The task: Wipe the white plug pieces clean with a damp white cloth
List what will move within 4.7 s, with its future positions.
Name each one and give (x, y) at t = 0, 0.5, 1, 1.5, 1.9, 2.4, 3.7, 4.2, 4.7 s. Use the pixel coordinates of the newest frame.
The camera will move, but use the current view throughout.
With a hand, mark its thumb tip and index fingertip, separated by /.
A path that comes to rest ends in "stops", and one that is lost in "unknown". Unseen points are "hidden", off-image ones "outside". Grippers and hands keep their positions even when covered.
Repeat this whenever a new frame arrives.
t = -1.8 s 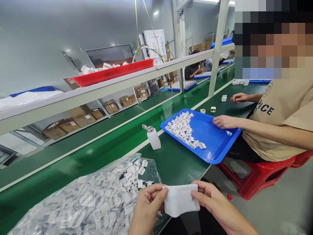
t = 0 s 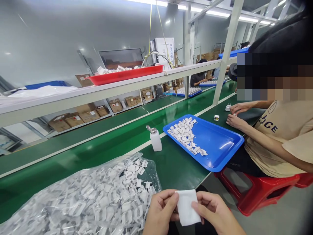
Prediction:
white cloth: (188, 207) (192, 222) (189, 215) (192, 204) (188, 191) (178, 149) (172, 134) (174, 134) (175, 133)
small white dispenser bottle with metal cap: (156, 140) (156, 140) (156, 140) (156, 140) (156, 140) (155, 138) (154, 125) (156, 124) (157, 123)
left hand: (181, 194)/(182, 194) (186, 212)/(182, 208) (187, 210)/(184, 200) (188, 203)/(183, 198) (183, 186)/(177, 186) (159, 138)/(154, 137) (147, 126)/(154, 116) stops
right hand: (192, 203)/(186, 206) (191, 214)/(191, 216) (187, 205)/(188, 209) (193, 191)/(188, 190) (190, 190)/(184, 192) (177, 147)/(177, 150) (174, 128)/(171, 128) (176, 127)/(173, 127) (178, 127)/(174, 127)

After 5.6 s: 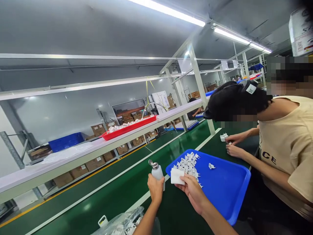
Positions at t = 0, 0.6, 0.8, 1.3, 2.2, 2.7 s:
white cloth: (178, 176) (183, 205) (182, 210) (186, 211) (206, 233) outside
left hand: (160, 174)/(156, 175) (163, 181)/(155, 177) (159, 186)/(150, 176) outside outside outside
right hand: (179, 174)/(178, 173) (184, 200)/(183, 201) (186, 205)/(183, 205) (190, 207)/(188, 206) (208, 224)/(204, 232) outside

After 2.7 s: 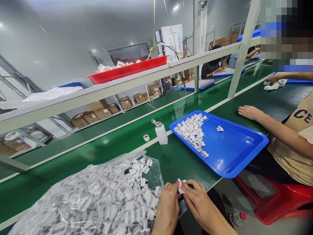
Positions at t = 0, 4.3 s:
white cloth: (181, 186) (206, 234)
left hand: (173, 195)/(181, 183) (173, 233)/(180, 234)
right hand: (184, 194)/(174, 182) outside/(200, 220)

